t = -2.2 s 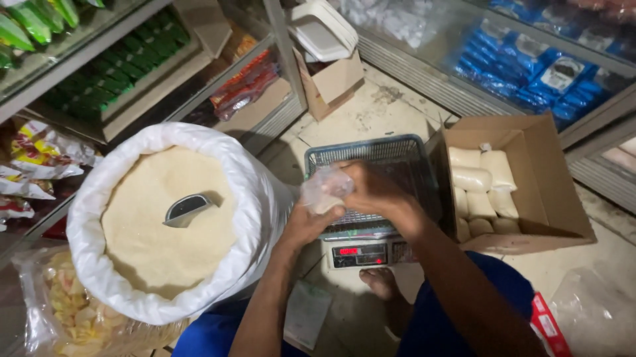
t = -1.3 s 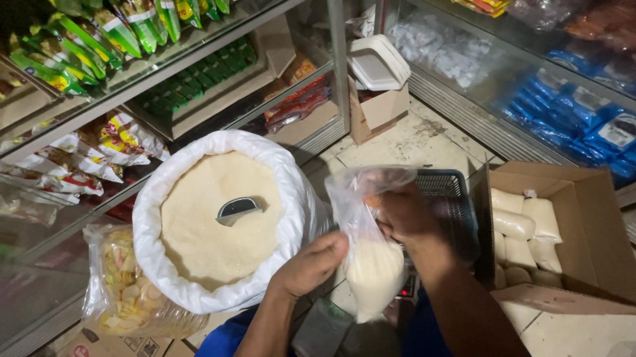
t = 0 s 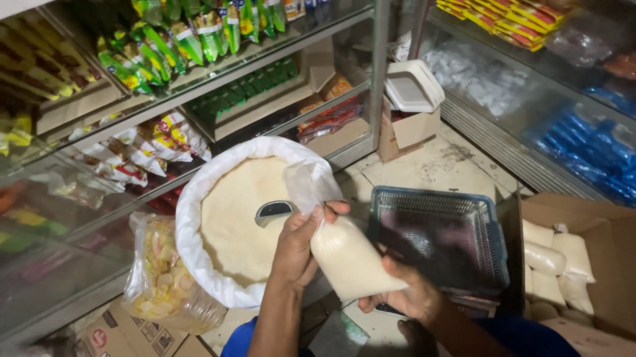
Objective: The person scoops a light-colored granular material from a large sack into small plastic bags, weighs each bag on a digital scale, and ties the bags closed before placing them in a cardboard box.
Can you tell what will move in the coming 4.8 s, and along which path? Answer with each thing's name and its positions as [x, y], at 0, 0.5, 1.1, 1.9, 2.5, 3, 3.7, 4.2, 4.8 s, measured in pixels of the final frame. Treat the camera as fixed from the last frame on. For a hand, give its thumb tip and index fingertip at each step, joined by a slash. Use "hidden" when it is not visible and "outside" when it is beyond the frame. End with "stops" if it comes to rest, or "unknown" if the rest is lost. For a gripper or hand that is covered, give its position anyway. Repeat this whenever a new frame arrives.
clear plastic bag filled with pale granules: [348, 256] [325, 244] [311, 244] [324, 239] [405, 311] [434, 332] [470, 327] [445, 330] [457, 325]
left hand: [321, 208]/[332, 222] [287, 215]/[303, 222] [259, 215]/[279, 220] [293, 226]/[304, 238] [408, 293]/[415, 301] [436, 289]/[437, 289] [480, 301]/[469, 294] [448, 291]/[442, 293] [456, 277]/[448, 272]
right hand: [388, 262]/[352, 262] [373, 248]/[355, 221] [374, 255]/[348, 235] [347, 278]/[368, 229] [433, 267]/[437, 269] [468, 295]/[425, 254] [510, 306]/[483, 275] [498, 297]/[483, 284] [507, 311]/[494, 313]

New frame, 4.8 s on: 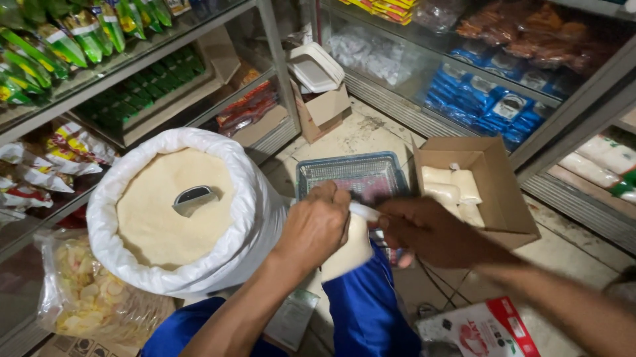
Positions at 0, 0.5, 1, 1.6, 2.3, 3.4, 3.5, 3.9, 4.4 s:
clear plastic bag filled with pale granules: [352, 248] [382, 305] [338, 261] [350, 245] [337, 242] [343, 250] [346, 249] [357, 233] [357, 254]
left hand: [345, 211]/[339, 208] [348, 260]/[355, 259] [330, 220]/[334, 219] [332, 230]/[341, 223] [333, 233]/[332, 225] [332, 227]/[323, 210] [332, 229]/[322, 212] [344, 239]/[336, 247] [346, 223]/[346, 217]
right hand: [382, 225]/[378, 232] [351, 279]/[344, 274] [358, 228]/[342, 222] [346, 244]/[349, 208] [350, 237]/[355, 228] [352, 229]/[347, 231] [345, 236]/[343, 230] [353, 236]/[356, 234] [364, 234]/[364, 236]

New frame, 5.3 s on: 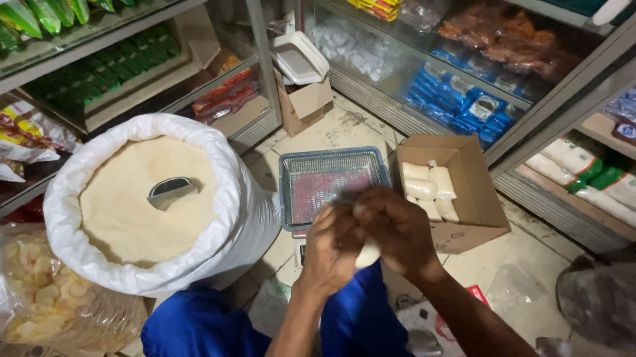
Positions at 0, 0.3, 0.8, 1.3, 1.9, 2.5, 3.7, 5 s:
clear plastic bag filled with pale granules: [366, 252] [349, 263] [351, 273] [357, 197] [456, 178] [447, 196] [445, 205] [445, 205]
left hand: [362, 225]/[362, 235] [337, 230]/[351, 245] [336, 271]/[331, 232] [317, 193]/[326, 202] [449, 196]/[448, 191] [453, 252]/[453, 244] [230, 198]/[231, 184] [288, 313]/[266, 283]
right hand: [361, 206]/[353, 216] [339, 221]/[338, 219] [331, 213]/[327, 218] [361, 210]/[356, 183] [445, 171]/[459, 167] [429, 205]/[450, 189] [283, 301]/[279, 303] [287, 301]/[281, 301]

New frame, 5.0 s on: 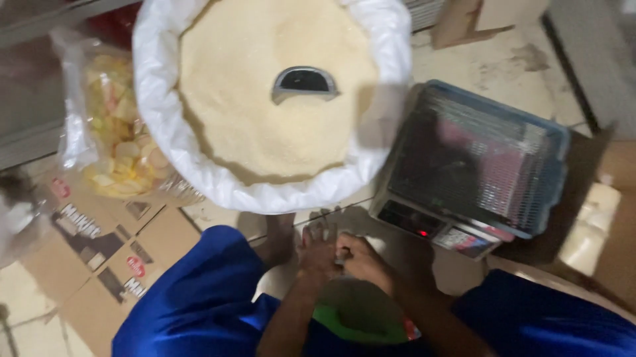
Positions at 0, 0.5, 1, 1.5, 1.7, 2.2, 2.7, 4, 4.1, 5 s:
clear plastic bag: hidden [388, 259] [506, 169] [523, 136] [498, 119] [537, 145] [537, 118] [317, 69] [316, 72] [284, 89]
left hand: [343, 268]/[331, 223] [358, 247]/[343, 220] [412, 160]/[489, 124] [432, 130]/[442, 117] [422, 109]/[419, 112] [478, 180]/[457, 95] [437, 149]/[421, 156] [280, 68]/[286, 65] [287, 79]/[290, 63] [243, 53]/[253, 50]
right hand: [345, 253]/[340, 252] [399, 241]/[396, 240] [616, 167]/outside [619, 150]/[631, 140] [535, 161]/[615, 86] outside outside [344, 74]/[343, 27] [339, 70]/[330, 34] [290, 134]/[308, 51]

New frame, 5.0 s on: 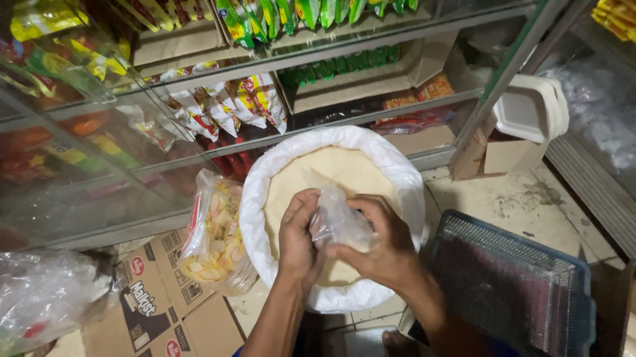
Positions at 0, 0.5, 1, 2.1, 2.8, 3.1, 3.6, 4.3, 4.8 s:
clear plastic bag: [336, 218] [332, 205] [344, 203] [255, 188] [257, 192] [266, 192] [294, 195] [340, 219] [338, 222]
metal scoop: hidden hidden hidden [350, 201] [343, 220] [333, 232] [355, 209] [362, 183] [335, 178]
left hand: [314, 197]/[319, 193] [311, 197]/[296, 186] [337, 222]/[330, 187] [237, 202]/[226, 194] [233, 202]/[238, 190] [247, 197]/[246, 190] [275, 181]/[275, 181] [317, 192]/[322, 191] [312, 182]/[322, 181]
right hand: [337, 247]/[353, 199] [352, 229]/[349, 233] [364, 212]/[366, 213] [367, 198]/[373, 191] [351, 216]/[359, 216] [328, 226]/[339, 228] [371, 200]/[380, 205] [394, 169]/[404, 178] [354, 164]/[360, 160]

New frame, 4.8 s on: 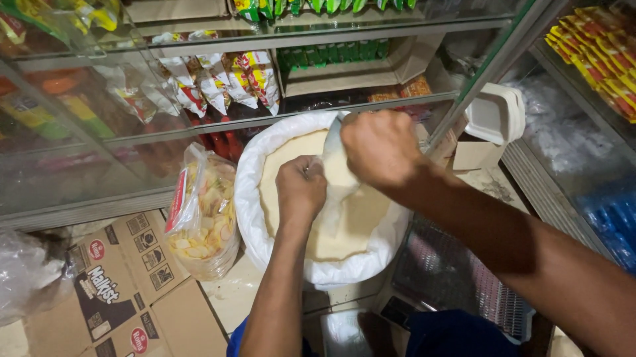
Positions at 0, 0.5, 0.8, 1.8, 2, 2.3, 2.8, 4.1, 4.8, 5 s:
clear plastic bag: [333, 203] [311, 194] [298, 193] [306, 197] [322, 199] [334, 212] [332, 210] [289, 181] [316, 189] [331, 195]
metal scoop: [338, 159] [369, 129] [355, 193] [363, 179] [375, 155] [361, 161] [322, 146] [334, 204] [369, 153] [363, 144]
left hand: [311, 164]/[319, 164] [286, 163]/[290, 167] [277, 158]/[282, 156] [289, 159]/[296, 160] [304, 161]/[311, 166] [316, 164]/[325, 170] [313, 167]/[319, 165] [259, 153]/[269, 151] [291, 161]/[302, 163] [302, 161]/[313, 162]
right hand: [356, 147]/[361, 144] [393, 124]/[406, 115] [374, 181]/[377, 188] [384, 167]/[386, 170] [397, 148]/[409, 154] [384, 146]/[391, 150] [340, 143]/[340, 139] [344, 201]/[351, 201] [392, 150]/[400, 153] [391, 133]/[396, 132]

